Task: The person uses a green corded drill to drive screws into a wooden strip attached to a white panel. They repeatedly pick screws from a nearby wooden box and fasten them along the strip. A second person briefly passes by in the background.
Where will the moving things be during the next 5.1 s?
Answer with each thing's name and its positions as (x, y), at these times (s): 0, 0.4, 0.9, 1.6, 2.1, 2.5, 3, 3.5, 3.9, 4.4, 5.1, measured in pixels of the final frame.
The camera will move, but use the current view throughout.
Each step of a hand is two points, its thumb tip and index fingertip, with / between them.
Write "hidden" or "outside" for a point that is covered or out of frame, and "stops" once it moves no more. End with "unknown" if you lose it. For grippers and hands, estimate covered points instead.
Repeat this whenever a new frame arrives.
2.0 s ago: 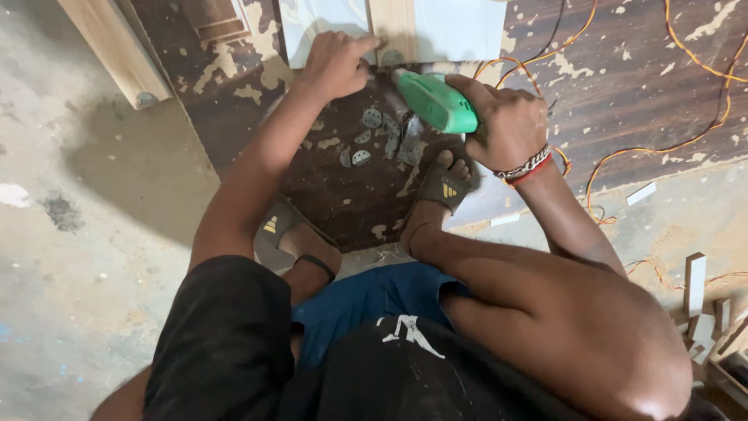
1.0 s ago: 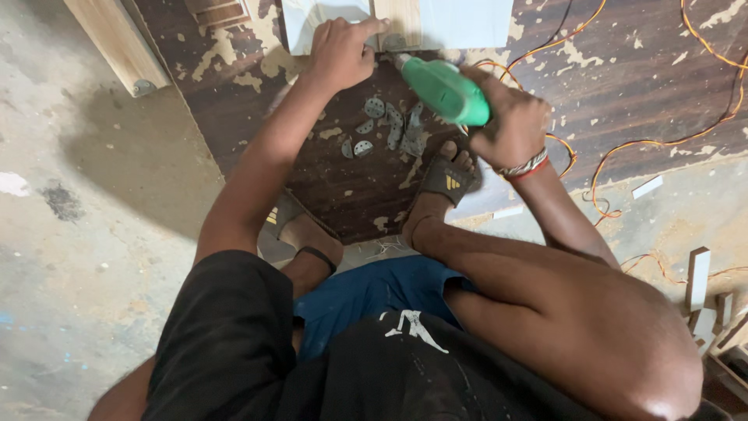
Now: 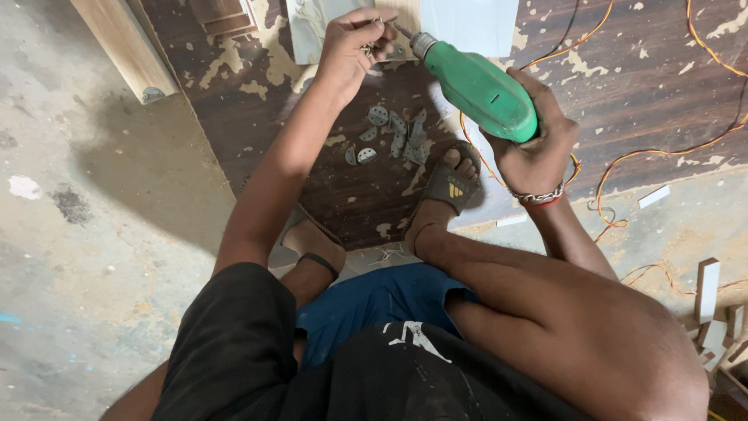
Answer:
green corded drill: (482, 92) (480, 88) (498, 84) (462, 92) (462, 91) (458, 89) (465, 93) (430, 84) (427, 89) (412, 87) (495, 56)
left hand: (380, 26)/(392, 17) (381, 11)/(388, 20) (382, 28)/(378, 36) (392, 58)/(381, 70) (391, 65)/(382, 76) (389, 66)/(386, 68) (393, 67)/(386, 74) (402, 69)/(391, 80) (401, 77)/(390, 87) (395, 67)/(392, 70) (383, 83)/(389, 94)
right hand: (482, 118)/(512, 73) (481, 116)/(513, 72) (486, 125)/(515, 67) (469, 115)/(479, 68) (469, 111)/(480, 66) (471, 110)/(477, 62) (482, 115)/(483, 67) (460, 119)/(449, 58) (448, 126)/(449, 62) (450, 85)/(426, 31) (526, 85)/(517, 28)

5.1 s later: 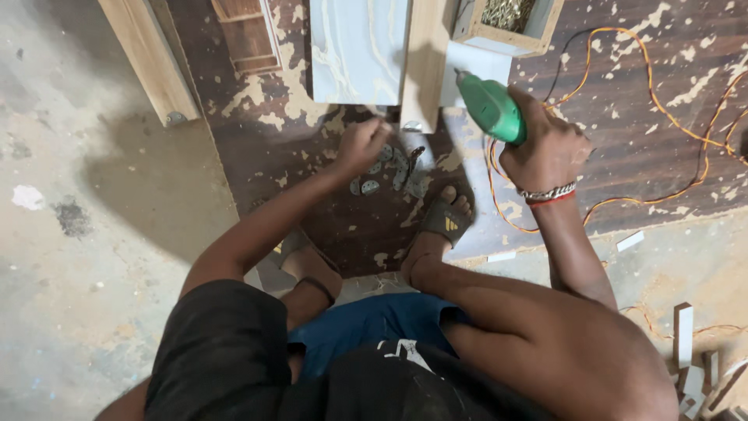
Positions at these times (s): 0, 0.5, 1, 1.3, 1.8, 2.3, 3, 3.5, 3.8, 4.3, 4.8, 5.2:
green corded drill: (491, 109) (484, 108) (483, 101) (452, 88) (434, 76) (475, 90) (473, 107) (469, 107) (465, 109) (453, 115) (450, 112) (463, 114)
light wooden strip: (425, 63) (433, 60) (380, 35) (245, 31) (154, 70) (141, 32) stops
light wooden strip: (242, 12) (242, 12) (242, 12) (242, 12) (242, 12) (242, 12) outside (404, 13) (409, 29) outside stops
wooden box of brass screws: (507, 21) (507, 21) (507, 21) (507, 21) (507, 21) (507, 21) (507, 21) (507, 21) (507, 21) outside outside outside
left hand: (386, 124)/(390, 134) (438, 116)/(433, 133) (388, 78)/(391, 87) (290, 51)/(291, 57) (213, 78)/(217, 91) outside/(210, 4) outside (383, 36)/(405, 70) (405, 82)/(386, 107) outside/(463, 6) outside/(428, 26) (365, 36)/(377, 37)
right hand: (517, 134)/(511, 87) (504, 131)/(503, 89) (504, 121)/(499, 82) (479, 107)/(465, 62) (465, 103)/(450, 51) (502, 114)/(496, 72) (492, 132)/(493, 91) (493, 136)/(491, 91) (490, 138)/(488, 93) (481, 138)/(474, 99) (474, 143)/(473, 99) (483, 148)/(486, 99)

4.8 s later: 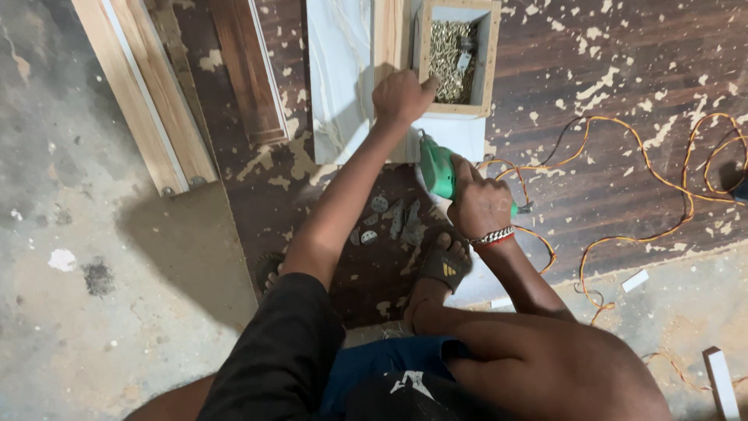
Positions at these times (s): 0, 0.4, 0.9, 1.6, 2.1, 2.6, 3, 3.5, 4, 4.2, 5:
green corded drill: (438, 168) (450, 169) (434, 189) (461, 177) (453, 176) (440, 180) (466, 171) (445, 181) (431, 180) (427, 181) (423, 181)
handful of brass screws: hidden (368, 134) (374, 135) (385, 135) (390, 138) (395, 145) hidden hidden hidden hidden hidden
left hand: (437, 76)/(414, 99) (362, 110)/(373, 111) (378, 118)/(385, 112) (390, 114)/(392, 118) (394, 111)/(395, 117) (396, 120)/(395, 127) (400, 133)/(414, 130) (395, 220)/(390, 196) (394, 215)/(390, 197) (390, 207)/(389, 192) (401, 211)/(392, 203)
right hand: (463, 194)/(457, 156) (472, 198)/(469, 155) (461, 215)/(450, 172) (461, 201)/(486, 166) (461, 202)/(477, 164) (460, 213)/(460, 164) (463, 198)/(487, 157) (448, 209)/(464, 167) (436, 209)/(452, 165) (436, 210)/(447, 163) (439, 212)/(445, 165)

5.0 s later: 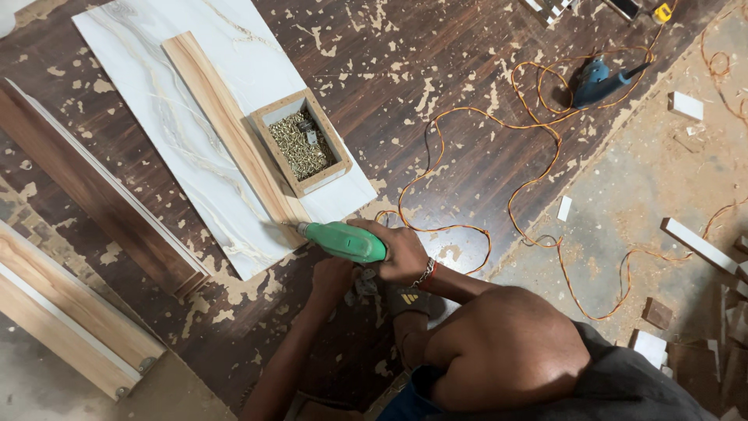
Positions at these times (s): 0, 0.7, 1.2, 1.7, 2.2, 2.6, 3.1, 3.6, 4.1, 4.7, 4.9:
green corded drill: (345, 241) (346, 238) (378, 219) (379, 222) (378, 225) (381, 224) (378, 228) (376, 231) (375, 232) (377, 239) (376, 241)
half-round metal bracket: hidden hidden (286, 219) (303, 221) (305, 228) (319, 232) (322, 235) stops
left hand: (360, 274)/(348, 272) (345, 249)/(344, 244) (280, 220)/(281, 225) (296, 227)/(298, 219) (312, 224)/(301, 230) (312, 240)/(312, 237) (320, 238)/(317, 239) (321, 241)/(318, 240) (322, 238)/(319, 238) stops
right hand: (374, 257)/(352, 218) (370, 257)/(353, 216) (385, 245)/(386, 199) (387, 250)/(388, 204) (387, 252)/(387, 207) (390, 251)/(390, 206) (388, 253)/(386, 210) (387, 253)/(383, 212) (388, 251)/(382, 212) (395, 255)/(379, 220) (396, 255)/(379, 222)

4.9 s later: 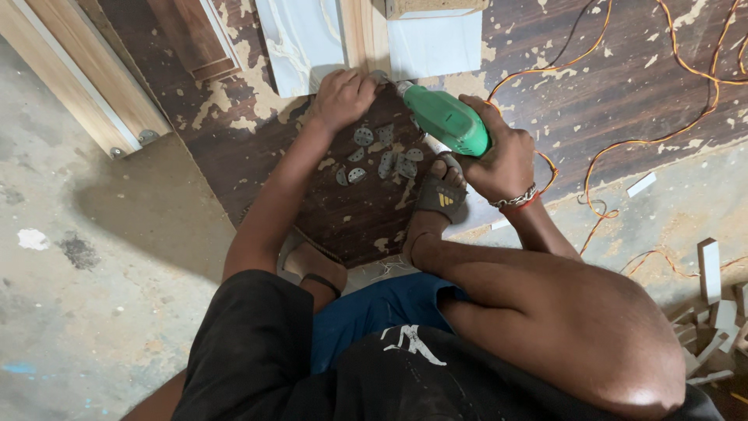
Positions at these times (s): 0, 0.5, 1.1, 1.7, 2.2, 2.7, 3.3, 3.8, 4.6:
green corded drill: (446, 119) (447, 117) (443, 113) (452, 105) (431, 105) (416, 113) (406, 107) (387, 100) (441, 95)
half-round metal bracket: (379, 77) (380, 77) (380, 79) (383, 86) (385, 87) (382, 92) (372, 85) hidden hidden
left hand: (380, 76)/(372, 76) (378, 79)/(374, 76) (381, 78)/(375, 78) (375, 92)/(378, 84) (376, 96)/(379, 88) (374, 109)/(380, 98) (363, 99)/(366, 88) (351, 86)/(353, 77) (376, 66)/(363, 63)
right hand: (458, 147)/(463, 99) (457, 146)/(465, 97) (462, 141)/(461, 89) (475, 128)/(469, 85) (460, 142)/(451, 83) (445, 146)/(438, 89) (415, 143)/(422, 72) (396, 135)/(411, 78) (453, 133)/(460, 81)

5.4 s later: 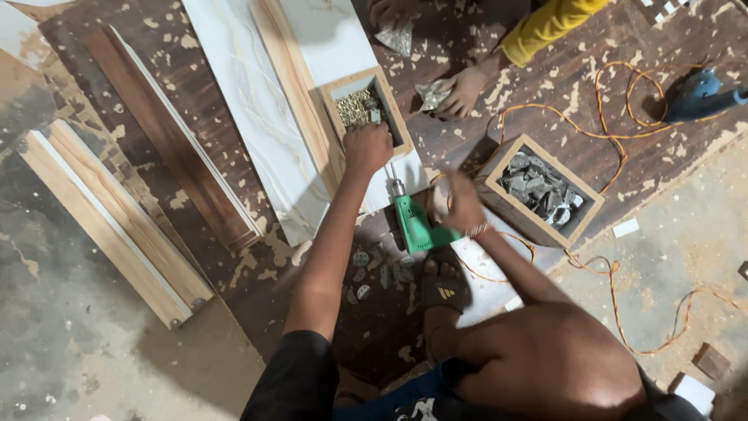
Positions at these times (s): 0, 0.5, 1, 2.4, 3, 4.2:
small plastic bag of screws: (434, 95) (430, 99) (433, 104) (391, 160) (385, 180) (386, 186)
left hand: (387, 135)/(382, 134) (387, 136)/(380, 126) (385, 123)/(377, 111) (394, 175)/(385, 160) (381, 193)/(383, 179) (386, 205)/(384, 173)
right hand: (434, 204)/(441, 163) (428, 126)/(427, 79) (437, 120)/(439, 95) (401, 164)/(398, 165) (388, 181)/(384, 182) (396, 189)/(399, 179)

